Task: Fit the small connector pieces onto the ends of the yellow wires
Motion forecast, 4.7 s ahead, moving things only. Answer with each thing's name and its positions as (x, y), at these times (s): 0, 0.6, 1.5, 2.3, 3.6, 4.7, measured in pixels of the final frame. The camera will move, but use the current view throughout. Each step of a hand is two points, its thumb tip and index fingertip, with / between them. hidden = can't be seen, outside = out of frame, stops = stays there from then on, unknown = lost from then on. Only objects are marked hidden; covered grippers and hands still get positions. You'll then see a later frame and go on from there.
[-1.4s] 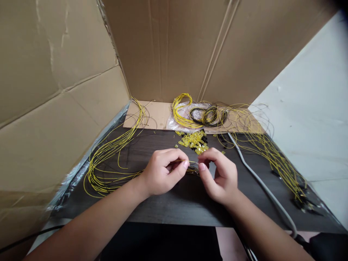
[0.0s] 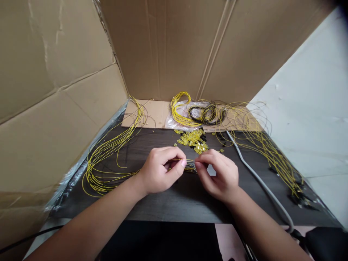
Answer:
right hand: (197, 166)/(196, 164) (198, 164)/(198, 165) (197, 166)/(195, 161) (198, 166)/(198, 167) (193, 163)/(190, 161) (192, 164)/(191, 162)

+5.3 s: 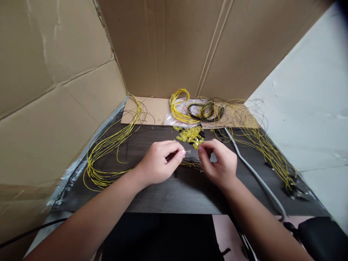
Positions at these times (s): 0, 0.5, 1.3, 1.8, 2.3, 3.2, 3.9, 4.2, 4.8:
thin yellow and black wire pair: (186, 152) (186, 152) (188, 152) (188, 154) stops
left hand: (185, 153)/(183, 160) (186, 154)/(186, 158) (186, 154)/(186, 157) (187, 155)/(186, 160) (189, 159)/(188, 165) (192, 162)/(187, 171) (191, 160)/(189, 163) stops
right hand: (199, 151)/(198, 152) (191, 155)/(189, 154) (192, 155)/(192, 155) (196, 153)/(193, 150) (193, 158)/(191, 156) (192, 160)/(192, 164) (193, 159)/(193, 162) (194, 161)/(192, 157) (193, 161)/(190, 159)

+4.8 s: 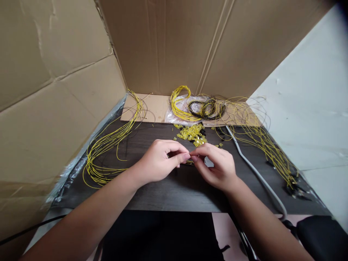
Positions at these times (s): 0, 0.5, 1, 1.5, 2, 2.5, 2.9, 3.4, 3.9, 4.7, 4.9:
thin yellow and black wire pair: (189, 154) (186, 153) (190, 154) (189, 154) (187, 154) (186, 158) (189, 155) (188, 147) (192, 128) (185, 142) (186, 141)
left hand: (190, 156)/(190, 161) (186, 154)/(193, 147) (185, 157)/(192, 152) (187, 155)/(188, 155) (189, 156)/(188, 159) (188, 161)/(187, 163) (186, 155)/(186, 157) (187, 153)/(182, 154) (191, 131)/(190, 133) (182, 145)/(183, 144) (184, 148)/(186, 140)
right hand: (194, 159)/(191, 157) (196, 156)/(197, 156) (192, 153)/(193, 155) (193, 154)/(193, 155) (194, 158)/(188, 155) (193, 160)/(187, 159) (192, 160)/(192, 158) (189, 152)/(189, 154) (195, 131)/(194, 133) (191, 147)/(190, 145) (191, 146)/(190, 143)

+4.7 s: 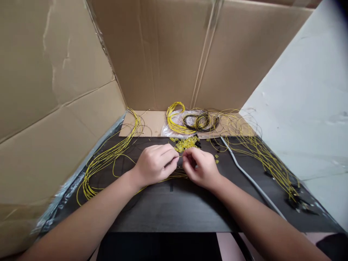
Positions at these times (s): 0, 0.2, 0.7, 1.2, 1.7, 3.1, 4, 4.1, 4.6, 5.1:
right hand: (185, 160)/(184, 158) (185, 159)/(183, 157) (183, 160)/(181, 158) (183, 160)/(181, 159) (191, 149)/(190, 147) (202, 145)/(199, 144) (229, 162)/(229, 165) (224, 164)/(223, 168) (213, 146)/(211, 147) (202, 146)/(200, 146)

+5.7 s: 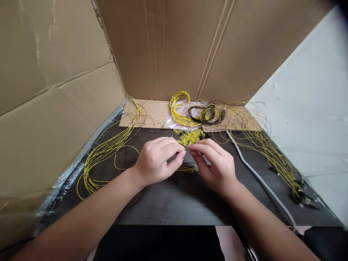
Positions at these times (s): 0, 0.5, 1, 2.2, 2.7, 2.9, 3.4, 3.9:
thin yellow and black wire pair: (184, 149) (185, 154) (187, 153) (188, 157) (184, 151) (183, 150) (182, 150) (185, 150)
left hand: (182, 154)/(183, 155) (182, 159)/(185, 151) (184, 157)/(189, 152) (187, 156)/(189, 159) (181, 151)/(183, 149) (181, 151)/(182, 149) (180, 150)/(182, 151) (183, 150)/(186, 148)
right hand: (194, 154)/(187, 150) (193, 156)/(189, 156) (192, 155)/(189, 154) (190, 157)/(190, 155) (192, 156)/(187, 148) (190, 159)/(184, 146) (186, 164)/(180, 150) (194, 153)/(189, 145)

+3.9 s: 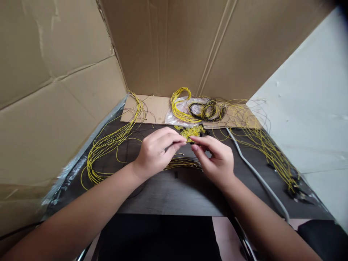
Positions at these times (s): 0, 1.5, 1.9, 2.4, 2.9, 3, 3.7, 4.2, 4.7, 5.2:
thin yellow and black wire pair: (185, 144) (184, 147) (188, 150) (188, 151) (186, 152) (186, 152) (187, 151) (191, 151) (182, 142) (181, 142)
small black connector piece: (190, 141) (186, 146) (190, 150) (190, 150) (189, 151) (188, 151) (188, 150) hidden hidden hidden
left hand: (183, 144)/(186, 142) (182, 148)/(184, 148) (186, 152)/(187, 150) (185, 153)/(187, 152) (183, 154)/(185, 152) (183, 154)/(184, 152) (185, 152)/(183, 151) (188, 155)/(190, 154) (181, 142)/(181, 143) (180, 141)/(181, 143)
right hand: (194, 147)/(189, 139) (191, 153)/(186, 147) (192, 154)/(192, 154) (192, 154)/(192, 155) (191, 154)/(190, 154) (191, 154)/(190, 154) (192, 152)/(189, 154) (192, 149)/(188, 148) (190, 153)/(183, 138) (187, 157)/(180, 139)

